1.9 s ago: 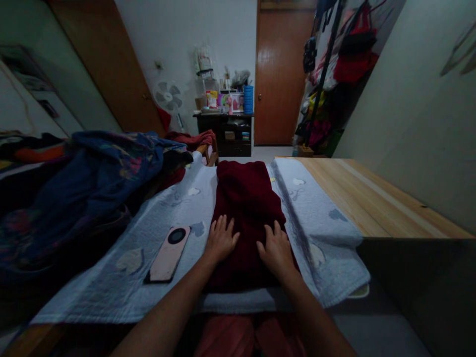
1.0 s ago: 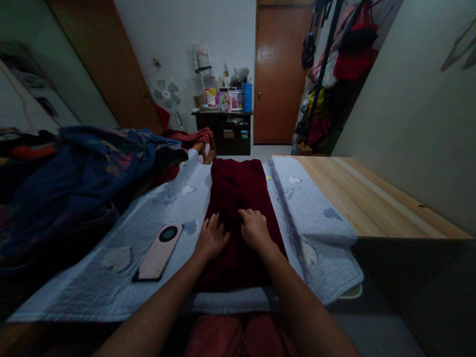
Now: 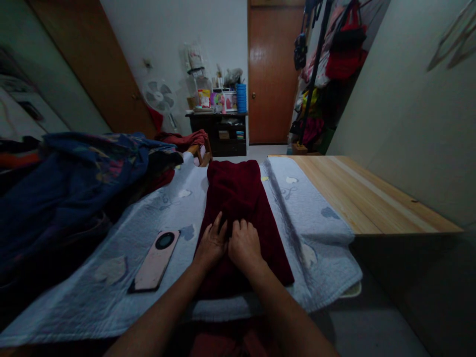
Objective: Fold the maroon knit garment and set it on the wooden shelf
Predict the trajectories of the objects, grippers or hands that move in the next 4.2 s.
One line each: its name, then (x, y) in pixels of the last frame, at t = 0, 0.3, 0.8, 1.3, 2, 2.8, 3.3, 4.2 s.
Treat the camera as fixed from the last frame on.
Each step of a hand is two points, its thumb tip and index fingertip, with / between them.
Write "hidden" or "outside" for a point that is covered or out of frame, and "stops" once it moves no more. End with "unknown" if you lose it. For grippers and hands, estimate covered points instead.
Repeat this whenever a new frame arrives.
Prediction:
left hand: (225, 237)/(230, 219) (223, 238)/(232, 220) (222, 240)/(236, 222) (224, 240)/(236, 223) (222, 239)/(226, 221) (225, 225)/(220, 212) (215, 219)/(217, 211) (226, 229)/(227, 216)
right hand: (233, 237)/(233, 228) (248, 236)/(249, 227) (241, 227)/(245, 207) (243, 227)/(247, 209) (255, 206)/(256, 197) (289, 193)/(285, 182) (242, 194)/(247, 189) (268, 198)/(266, 192)

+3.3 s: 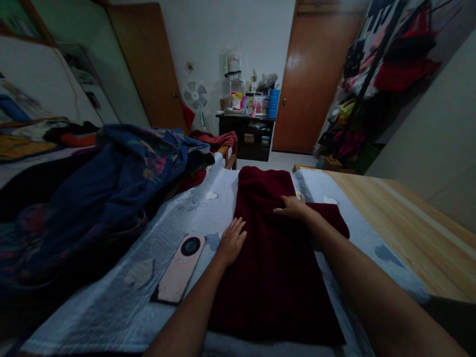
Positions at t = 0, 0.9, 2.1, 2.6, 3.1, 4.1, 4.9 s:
left hand: (244, 232)/(245, 222) (254, 246)/(255, 230) (249, 249)/(258, 237) (260, 214)/(261, 207) (262, 214)/(264, 196) stops
right hand: (276, 209)/(280, 203) (306, 220)/(304, 212) (340, 223)/(345, 220) (347, 222)/(347, 226) (358, 212)/(357, 213) (364, 213)/(363, 213) unknown

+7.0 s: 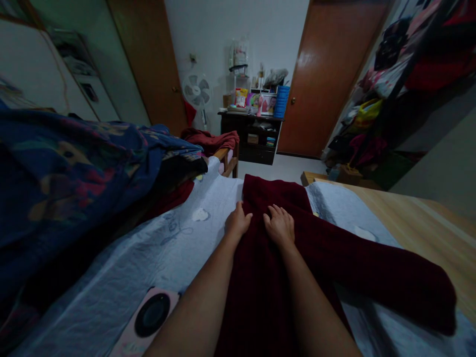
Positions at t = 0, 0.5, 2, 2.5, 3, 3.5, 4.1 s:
right hand: (266, 215)/(269, 207) (260, 197)/(265, 196) (243, 188)/(250, 181) (248, 186)/(251, 179) (249, 186)/(247, 187) (242, 199)/(248, 186) (245, 187)/(248, 183)

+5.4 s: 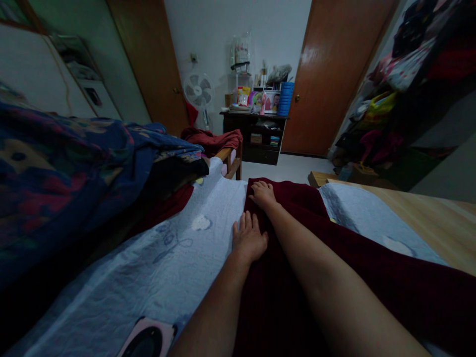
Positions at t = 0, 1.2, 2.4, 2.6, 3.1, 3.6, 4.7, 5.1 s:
maroon knit garment: (289, 268) (292, 282) (310, 354) outside (309, 352) outside outside outside
left hand: (265, 232)/(254, 215) (264, 232)/(255, 215) outside/(259, 347) outside outside outside unknown
right hand: (250, 195)/(251, 188) (266, 230)/(262, 214) outside/(290, 350) outside outside outside unknown

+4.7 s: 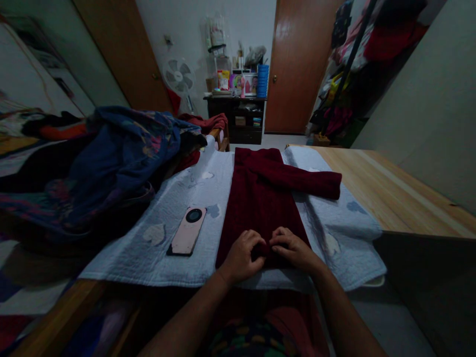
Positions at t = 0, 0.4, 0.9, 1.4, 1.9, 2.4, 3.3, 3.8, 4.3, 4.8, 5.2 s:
maroon knit garment: (261, 201) (261, 201) (261, 201) (261, 201) (261, 203) (262, 203) (261, 198) (261, 196) (261, 192) stops
left hand: (261, 256)/(266, 248) (254, 258)/(265, 250) (256, 257)/(265, 251) (257, 231)/(260, 229) (261, 235)/(261, 216) (254, 218)/(257, 213) (258, 191)/(257, 182) (257, 189)/(256, 183) (253, 169)/(255, 166) (246, 162)/(247, 164) (227, 159)/(230, 164)
right hand: (274, 248)/(268, 249) (274, 238)/(269, 236) (262, 229)/(268, 235) (264, 228)/(270, 235) (263, 203)/(258, 200) (257, 203)/(254, 193) (258, 162)/(253, 161) (261, 168)/(258, 168) stops

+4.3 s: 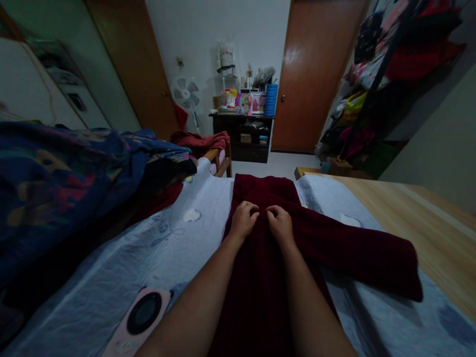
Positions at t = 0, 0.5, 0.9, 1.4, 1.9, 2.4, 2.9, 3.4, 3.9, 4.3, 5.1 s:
left hand: (256, 213)/(259, 210) (248, 203)/(249, 206) (221, 196)/(224, 203) (227, 202)/(225, 194) (250, 212)/(246, 200) (249, 199)/(243, 190) (257, 196)/(254, 188) (253, 192)/(253, 186) (254, 189)/(250, 183) (253, 189)/(250, 184) (256, 192)/(252, 184)
right hand: (270, 212)/(265, 212) (270, 212)/(265, 211) (270, 211)/(265, 211) (269, 211)/(265, 211) (267, 210)/(266, 204) (266, 213)/(268, 205) (266, 212)/(268, 205) (266, 213)/(268, 205) (287, 206)/(284, 201) (303, 213)/(307, 209) (300, 214)/(299, 224)

